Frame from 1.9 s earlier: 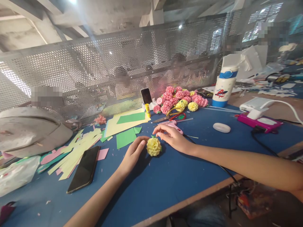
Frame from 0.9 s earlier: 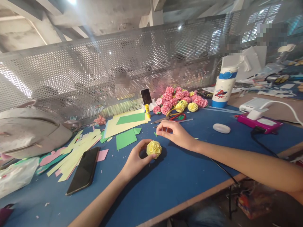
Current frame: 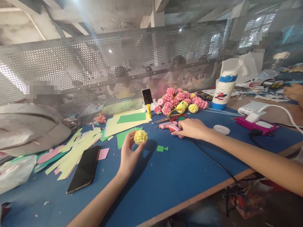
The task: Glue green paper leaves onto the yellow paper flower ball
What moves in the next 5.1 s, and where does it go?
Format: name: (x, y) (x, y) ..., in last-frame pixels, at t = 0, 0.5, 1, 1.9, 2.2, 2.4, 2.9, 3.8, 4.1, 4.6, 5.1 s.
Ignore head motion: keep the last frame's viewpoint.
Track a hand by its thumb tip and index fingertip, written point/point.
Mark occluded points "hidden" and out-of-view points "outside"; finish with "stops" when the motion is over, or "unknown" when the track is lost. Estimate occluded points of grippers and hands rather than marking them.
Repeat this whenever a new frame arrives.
pink hot glue gun: (172, 127) (170, 121) (163, 121) (164, 122) (164, 121) (165, 120) (168, 113) (166, 123) stops
right hand: (173, 134)/(182, 133) (171, 126)/(172, 129) (172, 129)/(170, 129) (173, 131)/(170, 129) (174, 130)/(172, 127) (174, 129)/(173, 124) (172, 122)/(172, 120) (171, 130)/(170, 137) stops

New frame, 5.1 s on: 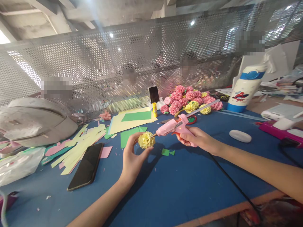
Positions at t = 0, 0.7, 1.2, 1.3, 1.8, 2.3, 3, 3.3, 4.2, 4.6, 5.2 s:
yellow paper flower ball: (147, 141) (147, 141) (147, 141) (147, 141) (148, 141) (143, 138) (140, 136) (141, 137) (144, 139) (148, 142) (148, 142)
pink hot glue gun: (175, 127) (175, 127) (175, 126) (175, 126) (175, 127) (176, 121) (179, 126) (183, 130) (195, 142) stops
small green paper leaf: (172, 153) (172, 153) (172, 153) (172, 153) (172, 153) (172, 153) (172, 153) (172, 153) (170, 138) (150, 133) (148, 134)
left hand: (152, 146)/(145, 135) (153, 145)/(146, 135) (153, 146)/(145, 136) (153, 146)/(145, 136) (153, 146)/(146, 137) (148, 142)/(142, 134) (145, 140)/(138, 132) (146, 141)/(139, 133) (149, 143)/(141, 134) (153, 146)/(147, 136) (153, 146)/(147, 137)
right hand: (179, 135)/(180, 141) (179, 136)/(180, 141) (179, 135)/(180, 140) (179, 135)/(180, 140) (179, 135)/(180, 140) (179, 129)/(177, 134) (181, 132)/(194, 139) (183, 131)/(194, 135) (172, 140)/(168, 140) (152, 132)/(151, 133) (152, 133)/(149, 135)

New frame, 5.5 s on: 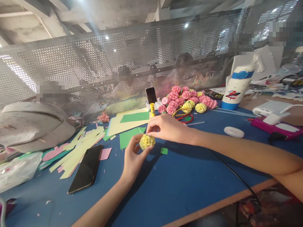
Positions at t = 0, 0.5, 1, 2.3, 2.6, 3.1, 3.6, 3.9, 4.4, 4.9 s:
yellow paper flower ball: (147, 142) (147, 142) (147, 142) (148, 142) (147, 143) (146, 141) (147, 138) (146, 138) (152, 154) (151, 155)
small green paper leaf: (147, 134) (147, 135) hidden hidden hidden (145, 132) (144, 132) (145, 135) (152, 146) (149, 149)
left hand: (152, 146)/(146, 138) (153, 146)/(146, 138) (152, 144)/(147, 137) (150, 142)/(146, 137) (149, 142)/(145, 137) (148, 141)/(145, 136) (150, 143)/(145, 133) (150, 145)/(143, 133) (154, 156)/(150, 147) (153, 160)/(148, 150)
right hand: (151, 133)/(149, 136) (152, 133)/(150, 136) (152, 132)/(147, 136) (150, 130)/(146, 132) (151, 130)/(145, 133) (151, 128)/(144, 131) (153, 118)/(148, 121) (151, 126)/(149, 127) (153, 133)/(155, 134) (153, 148)/(154, 148)

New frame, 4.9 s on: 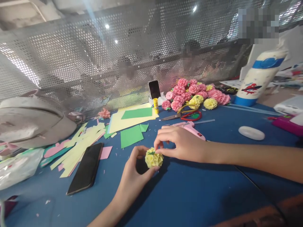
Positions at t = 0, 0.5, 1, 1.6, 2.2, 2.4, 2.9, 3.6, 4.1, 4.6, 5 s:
yellow paper flower ball: (154, 158) (155, 157) (154, 159) (153, 160) (154, 159) (153, 159) (153, 159) (152, 154) (145, 148) (146, 146) (142, 144)
small green paper leaf: (151, 152) (152, 151) (151, 151) (149, 151) (149, 151) (148, 151) (148, 151) (147, 144) (148, 142) (148, 140) (147, 146)
left hand: (156, 164)/(151, 152) (150, 157)/(147, 151) (147, 152)/(149, 155) (148, 151)/(148, 155) (147, 152)/(148, 157) (146, 152)/(147, 156) (146, 152)/(147, 149) (156, 159)/(151, 148) (147, 147)/(148, 142) (152, 151)/(146, 137) (148, 150)/(142, 137)
right hand: (157, 151)/(158, 151) (156, 149)/(158, 151) (155, 150)/(157, 152) (152, 150)/(156, 152) (151, 151)/(153, 152) (151, 151)/(153, 152) (152, 150)/(154, 152) (157, 123)/(160, 130) (194, 134)/(206, 137) (189, 137)/(197, 137) (189, 130)/(187, 131)

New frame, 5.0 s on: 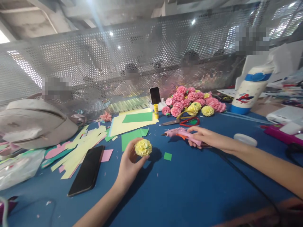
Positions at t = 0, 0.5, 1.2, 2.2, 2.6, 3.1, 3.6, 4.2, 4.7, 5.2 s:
pink hot glue gun: (182, 134) (175, 126) (175, 140) (175, 141) (175, 140) (175, 139) (177, 140) (177, 142) stops
small green paper leaf: (147, 149) (146, 149) (152, 155) (153, 155) (153, 154) (152, 154) (153, 152) (153, 151) stops
left hand: (149, 154)/(143, 141) (141, 150)/(139, 139) (143, 156)/(145, 145) (143, 156)/(146, 144) stops
right hand: (187, 136)/(185, 137) (183, 136)/(179, 135) (184, 151)/(182, 157) (183, 152)/(183, 156) (183, 150)/(183, 156) (184, 149)/(183, 155) (183, 151)/(184, 154) (182, 152)/(181, 153) (182, 153)/(180, 153) (183, 154)/(182, 155)

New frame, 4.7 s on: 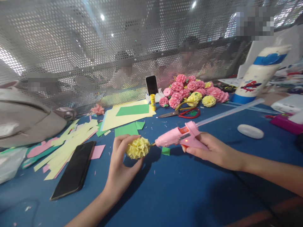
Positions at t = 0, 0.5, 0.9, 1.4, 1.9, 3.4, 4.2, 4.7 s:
pink hot glue gun: (179, 137) (180, 138) (180, 138) (180, 137) (184, 142) (184, 148) (185, 144) hidden
left hand: (140, 152)/(141, 139) (140, 152)/(141, 138) (140, 152)/(140, 139) (139, 152)/(140, 139) (143, 152)/(141, 138) (144, 153)/(139, 139) (144, 153)/(138, 140) (148, 156)/(142, 141)
right hand: (184, 149)/(181, 148) (185, 150)/(183, 151) (185, 150)/(181, 150) (185, 149)/(182, 150) (188, 155)/(187, 153) (187, 154)/(194, 156) (188, 154)/(196, 154) unknown

